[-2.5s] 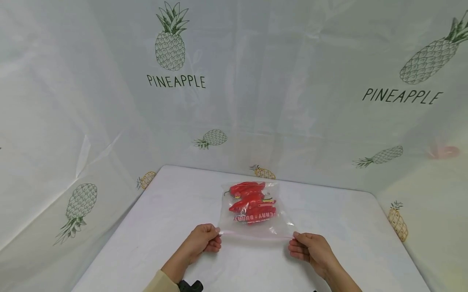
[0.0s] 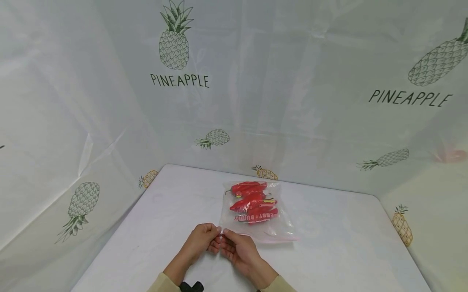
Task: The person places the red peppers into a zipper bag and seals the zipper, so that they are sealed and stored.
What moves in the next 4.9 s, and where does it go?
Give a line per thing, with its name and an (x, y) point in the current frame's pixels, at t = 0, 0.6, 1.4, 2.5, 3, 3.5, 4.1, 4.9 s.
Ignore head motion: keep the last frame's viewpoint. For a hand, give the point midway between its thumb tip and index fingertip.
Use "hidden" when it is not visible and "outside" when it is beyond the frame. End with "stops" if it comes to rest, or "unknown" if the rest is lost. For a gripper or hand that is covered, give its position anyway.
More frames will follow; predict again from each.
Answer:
right hand: (222, 236) (222, 238) (226, 237) (226, 235) (229, 235) (233, 235) (238, 235) (238, 234)

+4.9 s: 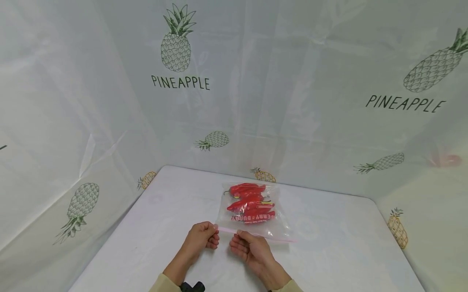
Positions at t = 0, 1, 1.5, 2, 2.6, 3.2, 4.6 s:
right hand: (237, 236) (245, 236) (249, 239) (253, 239) (257, 240) (263, 243) (282, 245)

